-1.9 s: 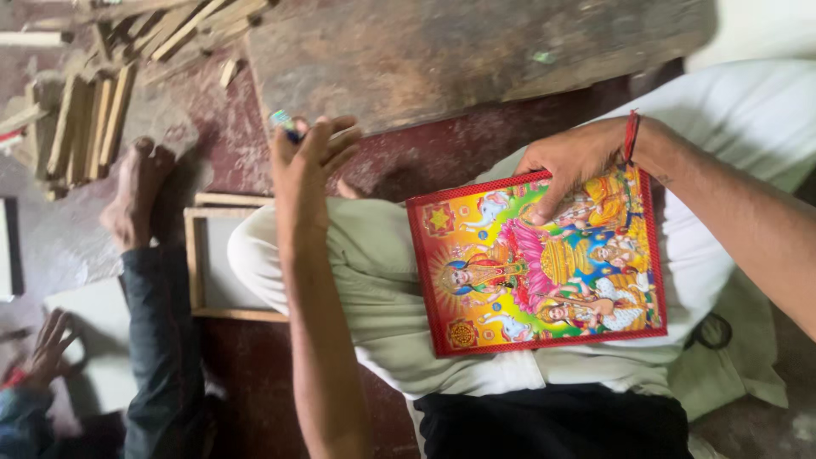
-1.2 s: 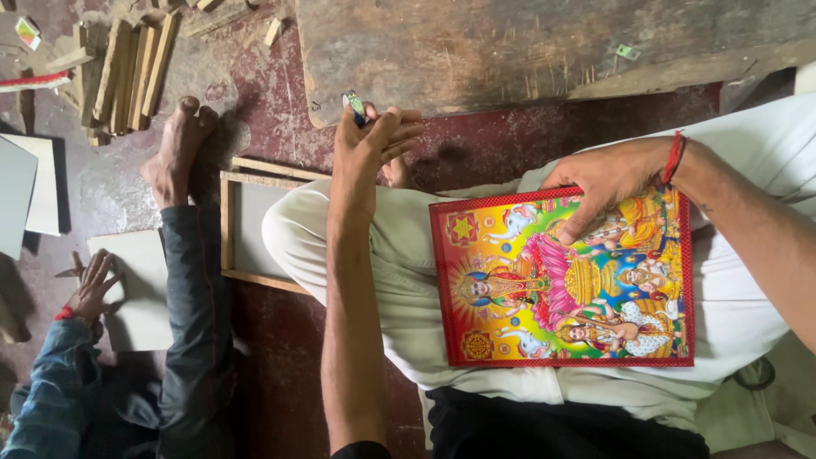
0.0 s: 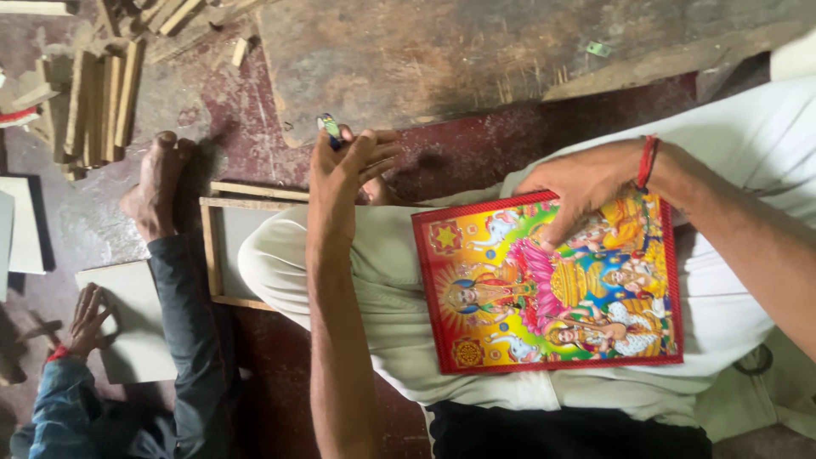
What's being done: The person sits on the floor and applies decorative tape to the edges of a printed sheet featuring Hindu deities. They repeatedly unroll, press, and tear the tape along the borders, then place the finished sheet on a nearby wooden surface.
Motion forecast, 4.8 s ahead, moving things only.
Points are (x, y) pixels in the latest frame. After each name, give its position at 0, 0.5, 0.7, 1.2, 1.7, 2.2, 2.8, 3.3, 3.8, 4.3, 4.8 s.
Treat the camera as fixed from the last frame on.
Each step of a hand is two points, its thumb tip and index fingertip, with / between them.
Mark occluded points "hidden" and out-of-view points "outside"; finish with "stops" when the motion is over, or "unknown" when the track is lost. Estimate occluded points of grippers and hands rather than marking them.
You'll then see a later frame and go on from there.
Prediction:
red-bordered framed picture of Hindu deities: (548, 279) (551, 259) stops
roll of shiny blue decorative tape: (330, 130) (470, 170) (559, 210) (609, 204) (615, 194) (601, 199) (596, 201) (634, 190) (643, 201) (673, 196) (695, 183)
left hand: (364, 134)/(352, 138) (509, 223)/(496, 203) (579, 266)/(568, 230) (603, 250)/(597, 187) (593, 222)/(580, 179) (576, 215)/(571, 193) (541, 216)/(543, 204) (510, 199)/(519, 200) (505, 218)/(514, 222) (510, 231)/(519, 237) (465, 234)/(471, 232)
right hand: (547, 252)/(532, 233) (636, 204)/(631, 116) (598, 265)/(588, 200) (626, 238)/(624, 194) (628, 225)/(617, 204) (600, 228)/(605, 207) (594, 230)/(604, 204) (625, 196)/(643, 179) (648, 197)/(654, 182) (676, 181)/(695, 175) (696, 171)/(712, 165)

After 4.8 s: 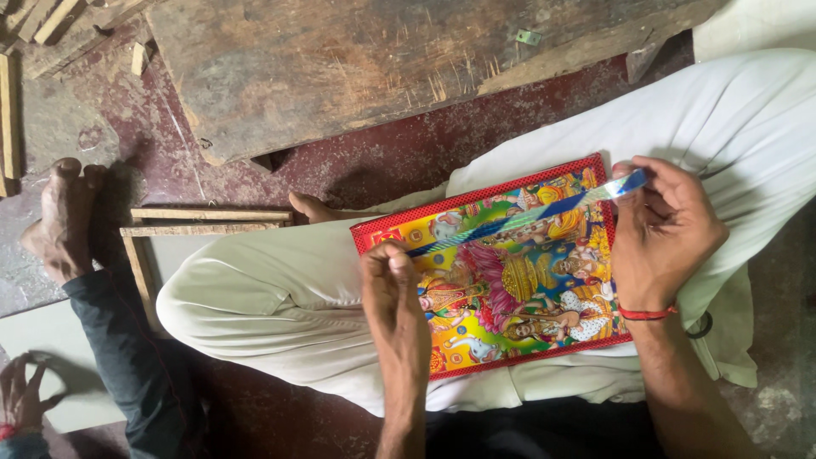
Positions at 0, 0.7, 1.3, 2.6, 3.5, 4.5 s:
roll of shiny blue decorative tape: (624, 184) (638, 173) (675, 175) (639, 170) stops
left hand: (403, 259)/(410, 254) (359, 246)/(367, 237) (352, 280)/(349, 251) (314, 299)/(319, 289) (313, 293)/(318, 286) (325, 290)/(326, 284)
right hand: (624, 172)/(638, 165) (643, 174)/(647, 155) (670, 179)/(693, 156) (640, 160)/(660, 144) stops

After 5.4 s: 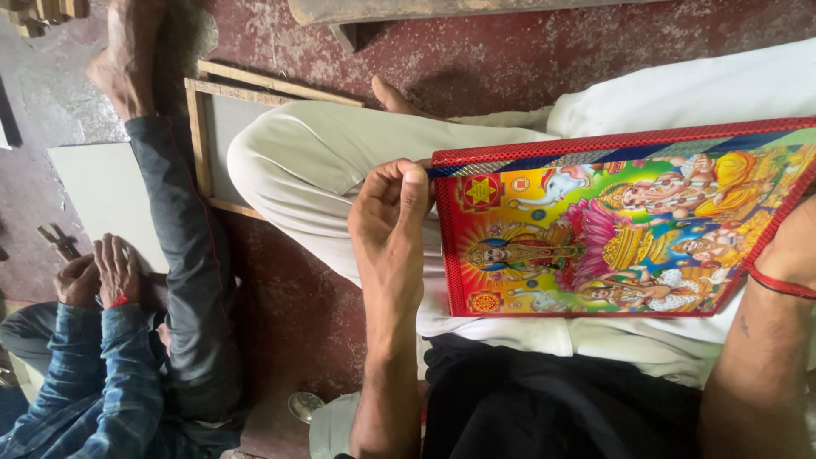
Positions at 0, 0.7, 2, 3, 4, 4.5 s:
left hand: (419, 173)/(426, 173) (415, 174)/(425, 173) (413, 172)/(426, 170) (420, 173)/(424, 171) (511, 168)/(520, 146) (573, 172)/(586, 145)
right hand: (786, 161)/(778, 147) (793, 165)/(781, 149) (808, 158)/(781, 143) outside/(802, 141) outside outside

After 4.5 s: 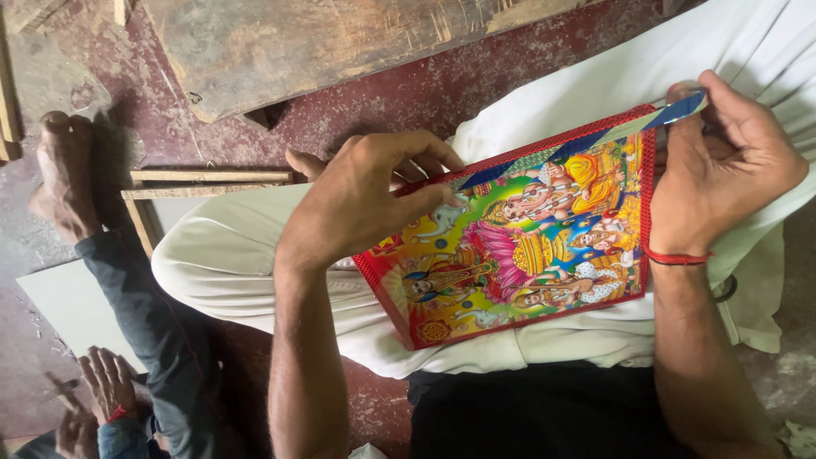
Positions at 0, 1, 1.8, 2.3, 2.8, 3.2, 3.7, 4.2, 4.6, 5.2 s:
red-bordered framed picture of Hindu deities: (510, 236) (535, 232) (586, 221) (656, 220) (670, 224) (664, 216) (590, 216) (563, 206) (575, 208) (566, 210)
roll of shiny blue decorative tape: (682, 105) (671, 114) (709, 100) (769, 103) (763, 81) (729, 56) (681, 47) (659, 29) (666, 33) (658, 34)
left hand: (450, 193)/(455, 167) (671, 122)/(696, 83) (700, 115)/(691, 96) (742, 119)/(764, 96) (736, 113)/(743, 86) (707, 94)/(714, 70) (653, 76)/(648, 55) (643, 64)/(626, 35) (650, 76)/(640, 42) (636, 74)/(632, 44)
right hand: (685, 96)/(710, 74) (686, 104)/(710, 83) (705, 114)/(740, 62) outside outside outside outside unknown

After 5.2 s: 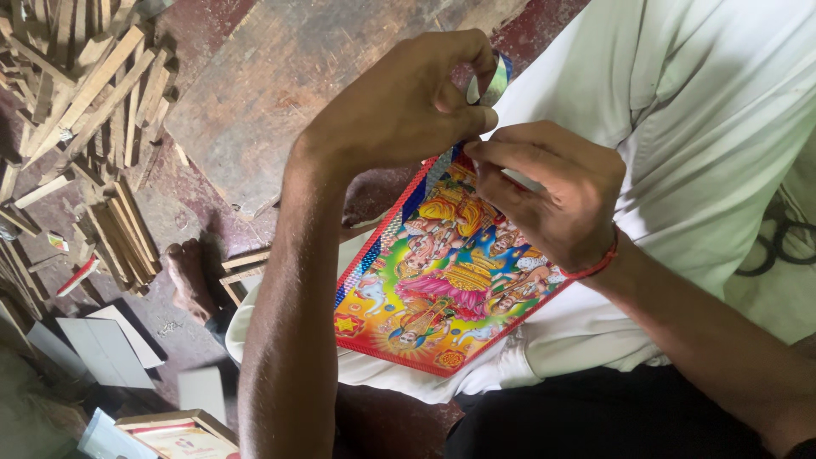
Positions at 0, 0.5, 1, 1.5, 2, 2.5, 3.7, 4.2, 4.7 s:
red-bordered framed picture of Hindu deities: (456, 261) (449, 266) (455, 265) (454, 262) (450, 265) (415, 265) (320, 321) (316, 326) (326, 315)
roll of shiny blue decorative tape: (491, 79) (486, 80) (488, 78) (494, 69) (448, 49) (375, 117) (310, 214) stops
left hand: (485, 121)/(475, 93) (486, 120)/(472, 90) (492, 116)/(476, 86) (495, 108)/(479, 81) (468, 70)/(450, 60) (375, 125)/(386, 123) (299, 218)/(319, 214) stops
right hand: (485, 165)/(482, 145) (487, 163)/(483, 149) (483, 161)/(480, 143) (483, 158)/(477, 139) (502, 165)/(505, 151) (493, 158)/(499, 151) (314, 324)/(315, 317) (311, 357)/(298, 354) (353, 285)/(360, 271)

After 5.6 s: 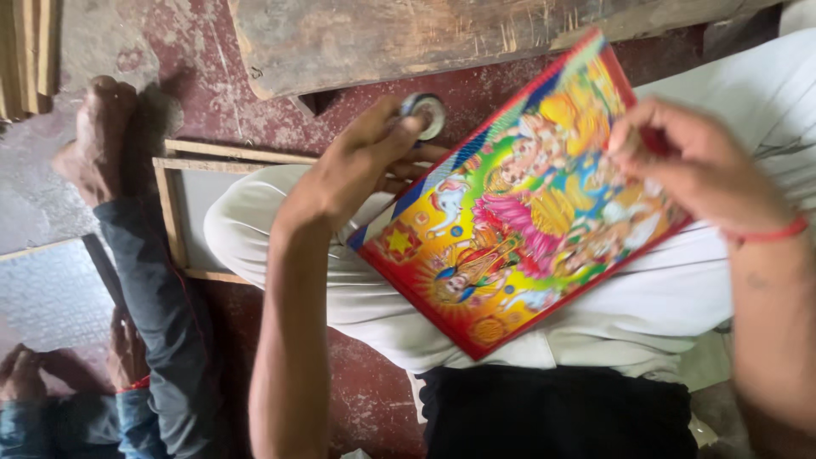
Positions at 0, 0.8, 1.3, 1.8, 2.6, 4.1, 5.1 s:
red-bordered framed picture of Hindu deities: (525, 204) (554, 233) (550, 217) (537, 199) (537, 199) (531, 185) (582, 199)
roll of shiny blue decorative tape: (422, 116) (397, 274) (398, 204) (469, 167) (546, 155) (646, 38) (797, 76)
left hand: (412, 124)/(425, 132) (411, 287)/(407, 276) (416, 220)/(401, 212) (481, 196)/(470, 172) (519, 179)/(507, 145) (425, 116)/(428, 117) (419, 195)/(418, 187)
right hand: (614, 163)/(614, 158) (494, 154)/(495, 157) (484, 116)/(474, 114) (561, 36)/(577, 25) (557, 191)/(554, 161) (650, 38)/(660, 17) (803, 68)/outside

